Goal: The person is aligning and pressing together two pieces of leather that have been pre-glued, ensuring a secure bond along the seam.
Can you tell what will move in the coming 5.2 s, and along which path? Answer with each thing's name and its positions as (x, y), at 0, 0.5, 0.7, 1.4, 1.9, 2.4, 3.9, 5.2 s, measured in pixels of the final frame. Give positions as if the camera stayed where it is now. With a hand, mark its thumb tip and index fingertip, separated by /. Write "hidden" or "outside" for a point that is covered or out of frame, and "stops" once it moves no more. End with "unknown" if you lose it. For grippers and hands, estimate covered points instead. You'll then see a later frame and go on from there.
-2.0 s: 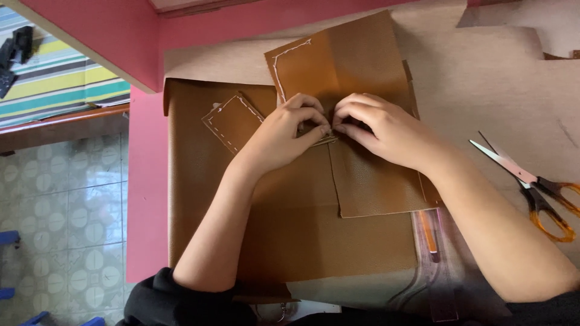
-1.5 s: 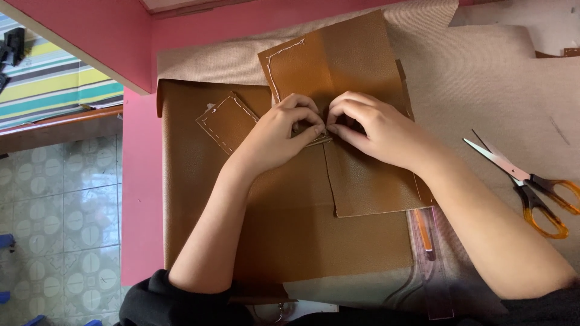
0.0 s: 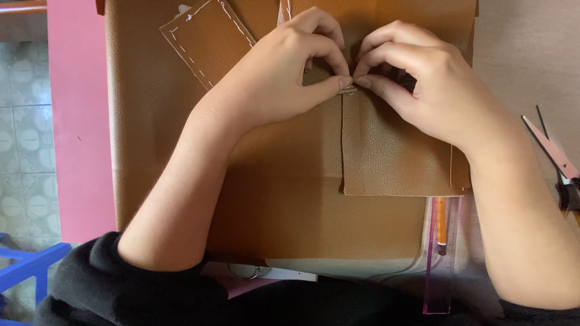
right hand: (359, 77)/(359, 77) (360, 78)/(360, 78) (360, 75)/(362, 75) (359, 91)/(356, 76) (362, 81)/(358, 80) stops

